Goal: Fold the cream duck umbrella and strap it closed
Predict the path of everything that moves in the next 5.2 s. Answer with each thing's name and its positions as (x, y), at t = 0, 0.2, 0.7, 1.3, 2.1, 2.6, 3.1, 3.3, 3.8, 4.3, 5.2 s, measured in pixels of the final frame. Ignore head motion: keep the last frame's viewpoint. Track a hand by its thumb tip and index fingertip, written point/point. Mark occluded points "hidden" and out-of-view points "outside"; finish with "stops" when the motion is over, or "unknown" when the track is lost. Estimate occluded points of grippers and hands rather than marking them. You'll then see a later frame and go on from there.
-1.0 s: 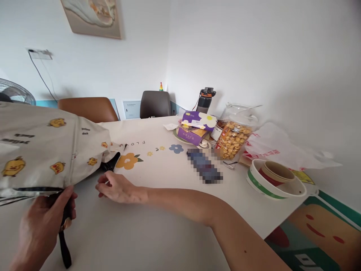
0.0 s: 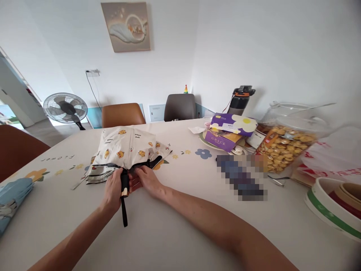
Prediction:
cream duck-print umbrella: (126, 152) (130, 152) (136, 154) (139, 155) (140, 157) (138, 156) (137, 160) (138, 159) (139, 160) (145, 159) (148, 154)
left hand: (124, 169)/(129, 175) (128, 168)/(131, 176) (129, 168)/(134, 176) (134, 169)/(141, 177) (141, 174)/(143, 180) (132, 172)/(138, 175) (143, 175)/(145, 185) (142, 176)/(143, 189) (134, 172)/(134, 165) (129, 170)/(131, 170) (129, 171)/(130, 166)
right hand: (133, 171)/(132, 175) (136, 166)/(136, 167) (142, 160)/(142, 169) (141, 155)/(142, 160) (145, 150)/(144, 155) (142, 165)/(145, 167) (130, 172)/(133, 170) (138, 169)/(139, 168) (140, 172)/(143, 170) (139, 175)/(147, 174) (141, 167)/(144, 170)

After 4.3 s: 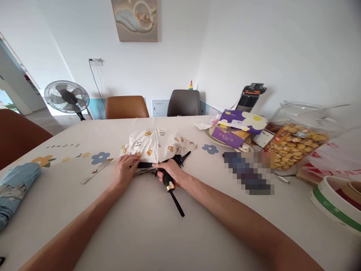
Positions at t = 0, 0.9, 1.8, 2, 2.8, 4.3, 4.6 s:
cream duck-print umbrella: (155, 150) (158, 145) (159, 141) (157, 138) (155, 139) (151, 144) (149, 145)
left hand: (139, 160)/(140, 161) (138, 161)/(139, 157) (151, 152)/(155, 150) (161, 147)/(165, 146) (175, 143)/(179, 145) (125, 132)/(123, 136) (123, 150)/(125, 143)
right hand: (151, 166)/(157, 165) (151, 158)/(154, 161) (151, 156)/(153, 160) (151, 158)/(155, 161) (149, 159)/(152, 160) (147, 157)/(151, 161) (148, 158)/(148, 161)

